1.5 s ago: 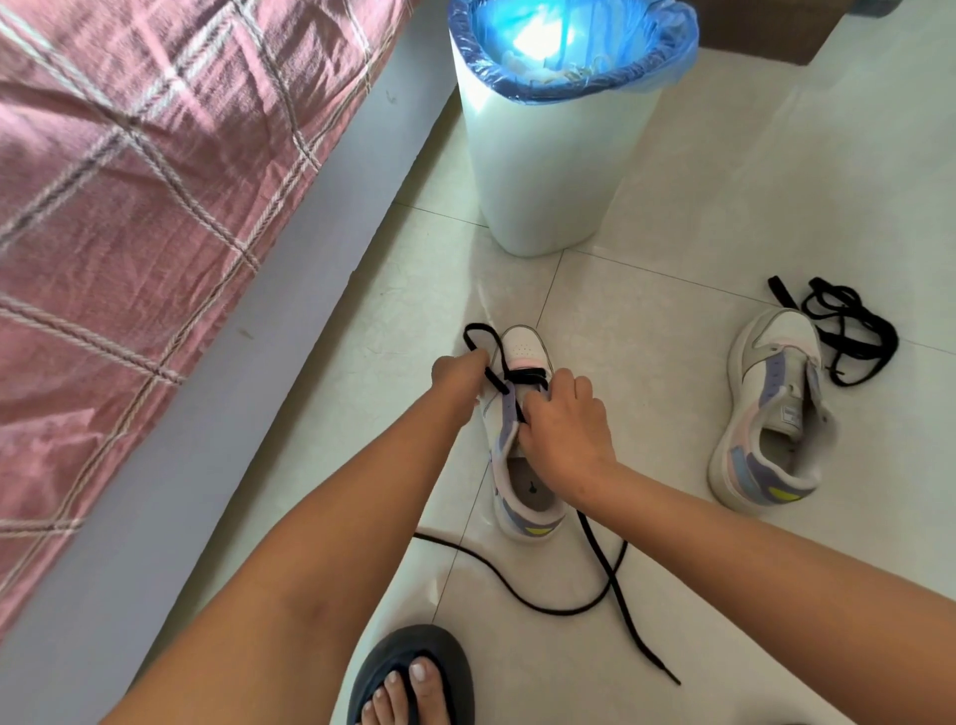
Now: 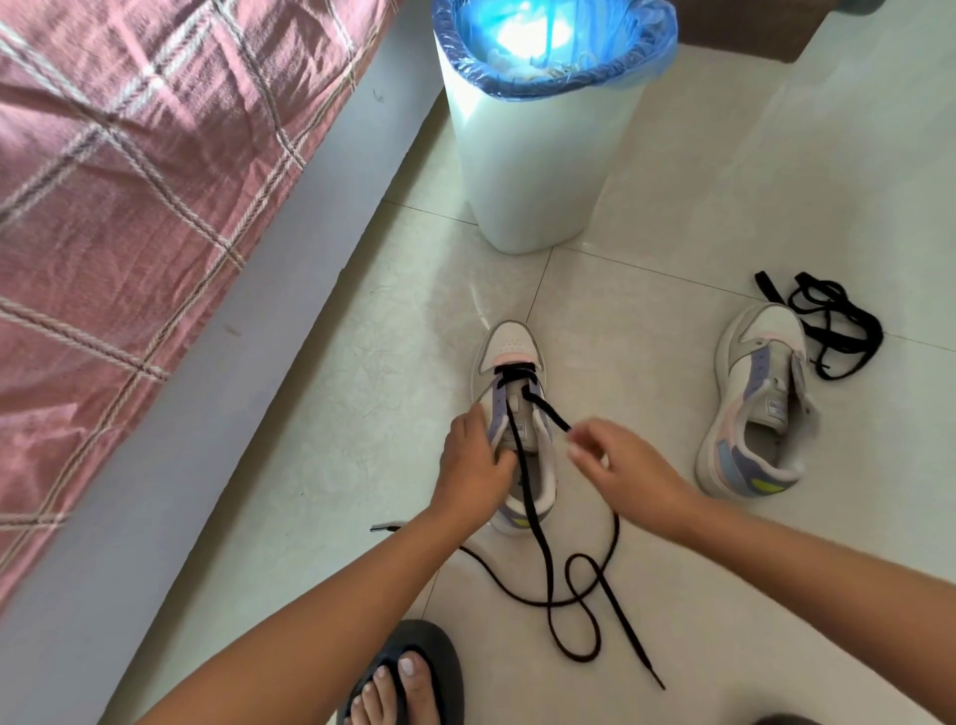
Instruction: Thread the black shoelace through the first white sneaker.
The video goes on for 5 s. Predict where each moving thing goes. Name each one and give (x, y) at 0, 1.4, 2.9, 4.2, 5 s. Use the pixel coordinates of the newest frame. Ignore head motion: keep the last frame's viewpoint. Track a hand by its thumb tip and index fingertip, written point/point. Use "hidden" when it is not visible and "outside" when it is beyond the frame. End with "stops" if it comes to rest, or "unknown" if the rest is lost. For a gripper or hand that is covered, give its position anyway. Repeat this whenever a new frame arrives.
black shoelace: (535, 478) (518, 479) (479, 405) (494, 400) (494, 398)
left hand: (504, 445)/(493, 416) (488, 420)/(509, 438) (437, 349)/(457, 360) (482, 385)/(472, 380) (500, 398)/(484, 392)
right hand: (564, 442)/(559, 439) (507, 379)/(495, 391) (499, 355)/(481, 376) (514, 397)/(513, 389) (515, 398)/(509, 396)

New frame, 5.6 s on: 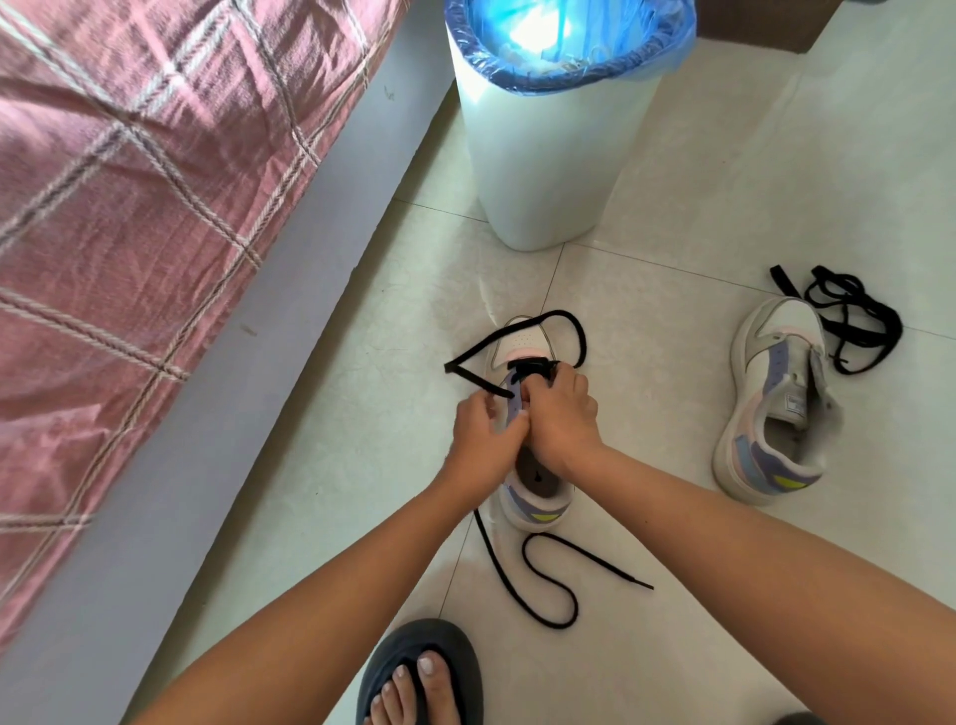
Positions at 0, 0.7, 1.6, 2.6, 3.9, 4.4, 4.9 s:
black shoelace: (515, 389) (556, 468) (549, 475) (570, 454) (601, 459) (607, 459) (575, 389)
left hand: (523, 408)/(506, 400) (508, 431)/(496, 429) (499, 429)/(492, 433) (505, 437)/(481, 471) (532, 405)/(517, 428) (524, 377)/(521, 371) (537, 556)/(507, 567)
right hand: (530, 403)/(530, 382) (733, 688)/(718, 671) (634, 651)/(646, 635) (691, 464)/(718, 493) (588, 401)/(595, 409) (613, 435)/(604, 444) (668, 312)/(693, 333)

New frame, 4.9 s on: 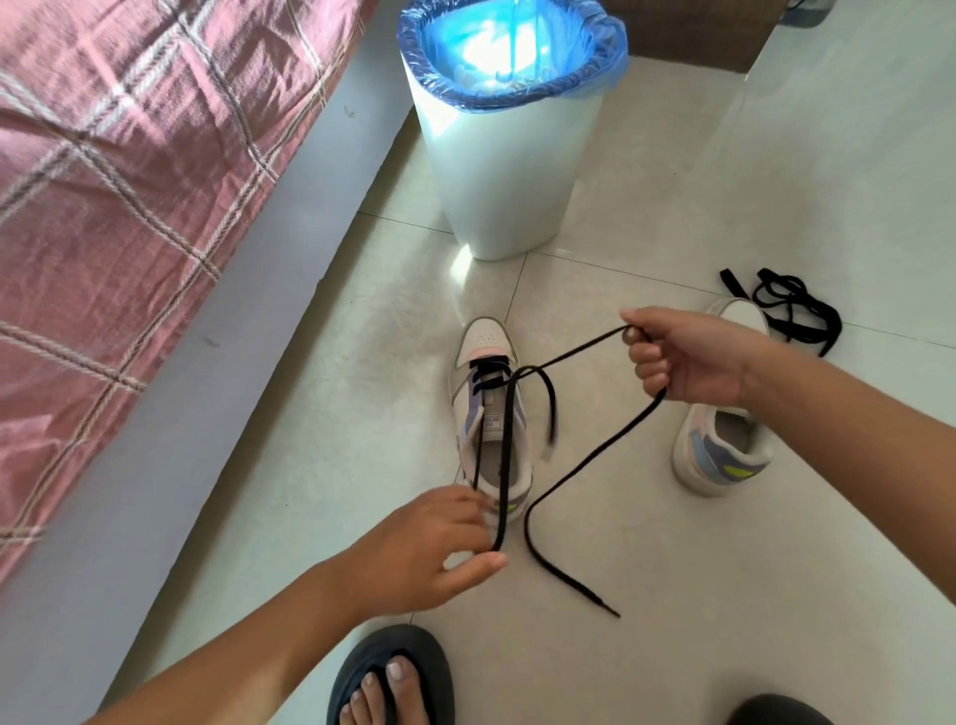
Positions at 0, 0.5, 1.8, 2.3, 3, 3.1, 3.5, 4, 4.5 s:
white sneaker with purple panels: (491, 420) (491, 420) (493, 441) (487, 451) (447, 422) (442, 423) (436, 417) (467, 427) (471, 429)
black shoelace: (530, 389) (500, 382) (532, 398) (531, 418) (512, 375) (518, 375) (515, 373) (519, 396) (500, 378)
left hand: (496, 551)/(470, 564) (349, 589)/(335, 616) (498, 405)/(465, 378) (470, 433)/(458, 430) (423, 406)/(409, 406) (423, 406)/(409, 406) (414, 402)/(401, 409) (456, 407)/(436, 412) (473, 399)/(477, 390)
right hand: (617, 313)/(638, 332) (691, 247)/(711, 259) (767, 348)/(794, 374) (785, 422)/(798, 450) (941, 344)/(927, 330) outside outside (635, 377)/(636, 375) (495, 389)/(513, 378)

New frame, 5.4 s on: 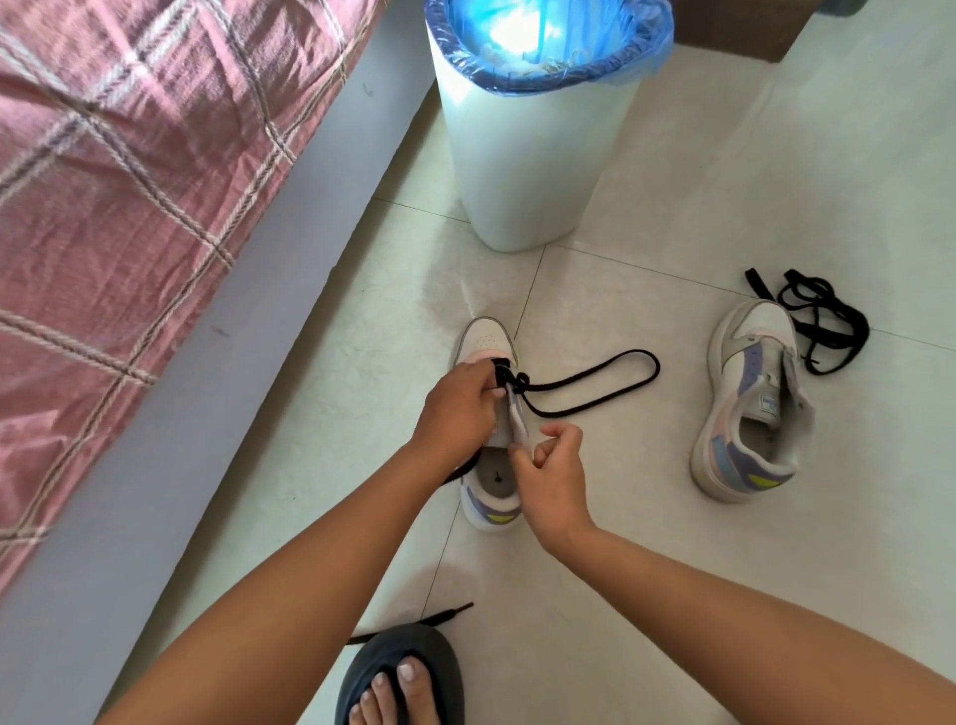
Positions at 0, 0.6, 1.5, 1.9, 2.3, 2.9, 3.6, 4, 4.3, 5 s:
white sneaker with purple panels: (491, 425) (514, 422) (533, 410) (533, 411) (531, 415) (539, 412) (554, 416) (559, 434) (560, 437) (579, 440)
black shoelace: (526, 392) (525, 417) (554, 365) (562, 366) (562, 370) (555, 371) (539, 459) (539, 466) (548, 451) (595, 397)
left hand: (494, 381)/(489, 393) (460, 494)/(442, 512) (529, 384)/(523, 373) (535, 381)/(524, 384) (523, 399)/(524, 390) (539, 382)/(539, 402) (521, 551)/(506, 595) (535, 428)/(520, 415) (535, 468)/(523, 429) (553, 364)/(554, 367)
right hand: (513, 446)/(536, 430) (546, 432)/(563, 432) (584, 357)/(585, 361) (601, 350)/(603, 355) (596, 354)/(596, 361) (558, 417)/(584, 409) (579, 422)/(595, 422) (573, 422)/(581, 392) (575, 419)/(567, 400) (665, 284)/(667, 304)

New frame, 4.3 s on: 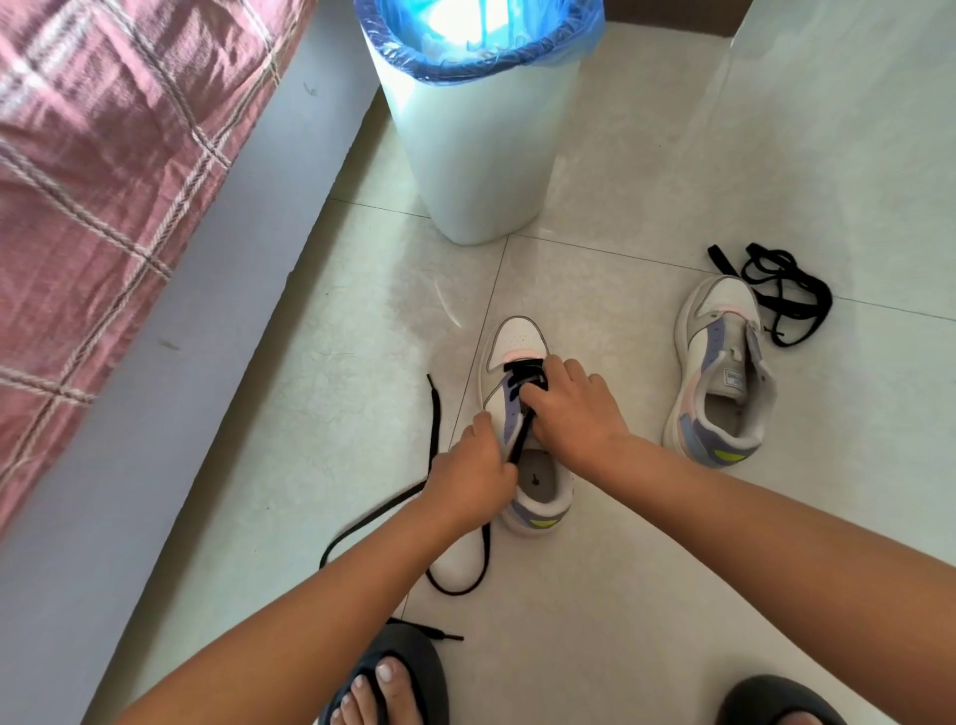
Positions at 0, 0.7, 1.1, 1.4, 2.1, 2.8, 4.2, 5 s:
white sneaker with purple panels: (527, 426) (539, 428) (539, 428) (539, 428) (539, 428) (539, 428) (528, 388) (527, 383)
black shoelace: (517, 441) (553, 384) (543, 354) (518, 370) (518, 368) (566, 378) (565, 412) (557, 408)
left hand: (503, 459)/(491, 421) (511, 353)/(514, 357) (547, 361)/(536, 378) (502, 319)/(522, 342) (463, 287)/(477, 293) (445, 275)/(458, 280) (526, 404)/(521, 391) (537, 403)/(533, 391)
right hand: (542, 407)/(534, 389) (611, 265)/(612, 284) (576, 266)/(558, 253) (523, 387)/(517, 386) (496, 316)/(482, 329) (698, 325)/(733, 371) (546, 379)/(539, 388) (553, 384)/(556, 389)

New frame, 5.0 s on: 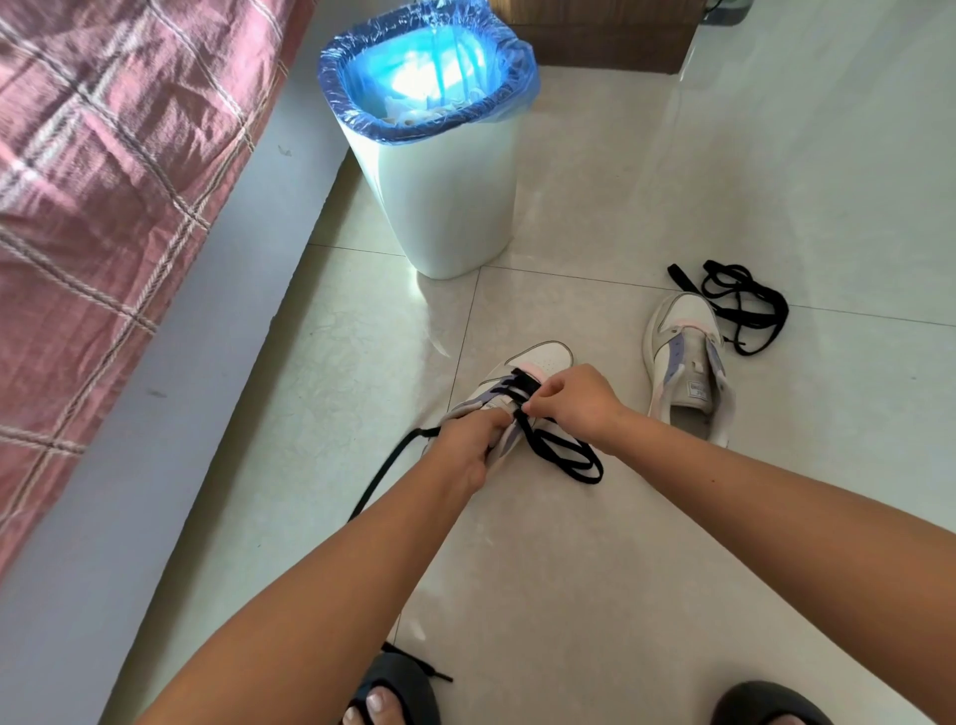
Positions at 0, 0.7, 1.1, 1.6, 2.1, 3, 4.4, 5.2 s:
white sneaker with purple panels: (500, 407) (498, 423) (503, 435) (526, 448) (494, 467) (500, 467) (543, 454) (546, 460)
black shoelace: (530, 429) (533, 433) (548, 446) (526, 436) (477, 446) (507, 423) (525, 428) (497, 436)
left hand: (512, 426)/(508, 414) (518, 435)/(518, 424) (529, 446)/(526, 433) (500, 402)/(503, 424) (467, 342)/(469, 418) (492, 340)/(481, 413) (530, 501)/(511, 520) (465, 372)/(461, 388)
right hand: (525, 406)/(528, 411) (523, 411)/(522, 413) (530, 422)/(512, 397) (563, 322)/(572, 326) (531, 380)/(524, 363) (633, 266)/(649, 264) (568, 433)/(548, 410) (511, 386)/(503, 401)

